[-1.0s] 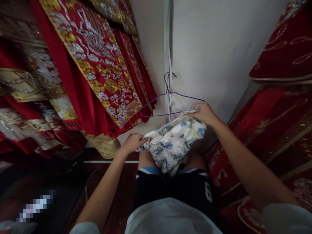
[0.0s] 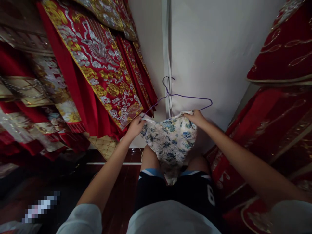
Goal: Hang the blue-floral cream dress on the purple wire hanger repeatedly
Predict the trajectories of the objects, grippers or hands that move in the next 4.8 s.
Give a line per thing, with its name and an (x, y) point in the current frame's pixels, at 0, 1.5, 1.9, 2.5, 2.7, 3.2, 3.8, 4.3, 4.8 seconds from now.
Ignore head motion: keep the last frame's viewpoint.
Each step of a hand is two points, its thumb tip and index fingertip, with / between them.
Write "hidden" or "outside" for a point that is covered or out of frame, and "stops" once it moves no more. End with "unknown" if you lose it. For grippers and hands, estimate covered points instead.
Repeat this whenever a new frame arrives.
blue-floral cream dress: (170, 141) (171, 136) (176, 132) (178, 132) (177, 131) (170, 150) (142, 161) (170, 137) (171, 138)
purple wire hanger: (172, 105) (171, 102) (170, 98) (171, 98) (171, 98) (149, 119) (141, 131) (177, 94) (170, 102)
left hand: (145, 122)/(145, 124) (145, 104)/(145, 108) (142, 102)/(143, 103) (146, 103)/(147, 106) (147, 106)/(148, 110) (149, 100)/(151, 106) (157, 100)/(161, 112) unknown
right hand: (183, 116)/(186, 119) (193, 111)/(197, 111) (195, 105)/(192, 111) (202, 109)/(188, 114) (218, 97)/(211, 101) (181, 125)/(172, 131) (190, 127)/(190, 134) (223, 106)/(220, 109) (217, 110)/(214, 114)

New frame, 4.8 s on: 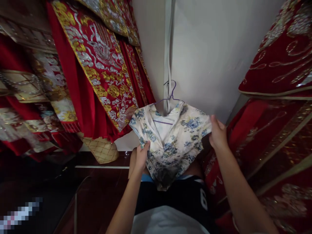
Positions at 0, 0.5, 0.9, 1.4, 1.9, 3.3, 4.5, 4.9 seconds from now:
blue-floral cream dress: (168, 142) (161, 138) (160, 139) (165, 135) (164, 135) (175, 145) (178, 158) (170, 137)
left hand: (149, 141)/(148, 140) (156, 148)/(156, 146) (148, 150)/(141, 145) (173, 147)/(170, 142) (166, 157)/(170, 155) (152, 139)/(153, 141) (144, 134)/(148, 134) (163, 86)/(162, 93)
right hand: (212, 116)/(209, 120) (168, 148)/(169, 152) (170, 147)/(173, 153) (171, 144)/(173, 148) (176, 109)/(178, 111) (191, 143)/(192, 146) (214, 137)/(214, 141) (191, 127)/(190, 124)

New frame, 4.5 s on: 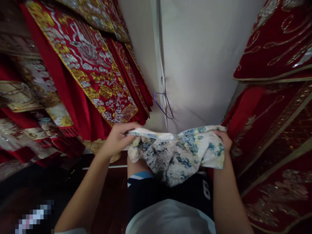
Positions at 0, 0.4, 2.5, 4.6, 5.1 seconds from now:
blue-floral cream dress: (175, 153) (167, 132) hidden hidden hidden
left hand: (139, 132)/(143, 131) (153, 82)/(154, 89) unknown
right hand: (211, 129)/(212, 132) (188, 120)/(187, 118) unknown

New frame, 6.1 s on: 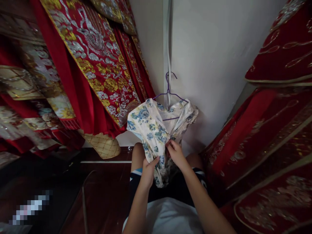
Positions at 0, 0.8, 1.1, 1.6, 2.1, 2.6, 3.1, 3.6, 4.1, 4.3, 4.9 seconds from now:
blue-floral cream dress: (162, 135) (168, 130) (167, 130) (172, 136) (165, 130) (175, 128) (178, 144) (170, 171) (173, 154) (169, 144) (168, 135)
left hand: (160, 156)/(155, 147) (172, 150)/(172, 154) (168, 153)/(170, 155) (170, 112)/(172, 106) (135, 106)/(136, 109) (152, 138)/(153, 139) (170, 144)/(169, 149) (165, 142)/(166, 144) (157, 152)/(157, 152) (148, 142)/(146, 145) (141, 128)/(141, 131)
right hand: (166, 144)/(167, 148) (173, 139)/(173, 145) (172, 106)/(171, 111) (175, 109)/(174, 113) (172, 128)/(173, 134) (181, 136)/(182, 141) (187, 137)/(186, 143) (163, 161)/(162, 160) (179, 141)/(179, 138) (178, 122)/(175, 118) (181, 114)/(183, 118)

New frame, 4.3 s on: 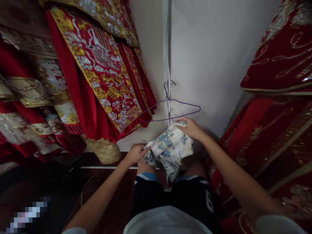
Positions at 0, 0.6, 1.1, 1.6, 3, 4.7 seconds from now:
blue-floral cream dress: (170, 150) (168, 141) (168, 145) (173, 139) (175, 140) (158, 155)
purple wire hanger: (168, 110) (173, 111) (177, 111) (174, 106) (169, 105) (169, 120)
left hand: (149, 148)/(147, 151) (142, 134)/(141, 137) (151, 114)/(155, 109) (150, 112)/(155, 109) (136, 126)/(135, 123) unknown
right hand: (178, 127)/(175, 123) (181, 120)/(183, 124) (184, 124)/(187, 128) (200, 112)/(210, 104) (219, 116)/(209, 116) (207, 131)/(203, 134)

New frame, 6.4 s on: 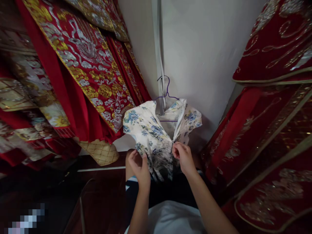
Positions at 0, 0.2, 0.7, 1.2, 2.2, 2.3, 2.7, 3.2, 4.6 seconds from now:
blue-floral cream dress: (162, 133) (165, 131) (168, 130) (168, 131) (171, 136) (170, 138) (170, 135) (166, 136) (180, 150)
left hand: (146, 153)/(139, 150) (164, 152)/(160, 146) (174, 151)/(176, 147) (171, 150)/(172, 151) (164, 125)/(164, 118) (167, 112)/(169, 106) (153, 99)/(155, 101) (134, 133)/(133, 135) (151, 154)/(148, 157)
right hand: (174, 145)/(176, 152) (174, 147)/(176, 155) (176, 149)/(179, 158) (173, 145)/(172, 151) (174, 109)/(172, 115) (174, 109)/(172, 114) (171, 120)/(170, 125) (172, 141)/(171, 147) (184, 127)/(186, 121)

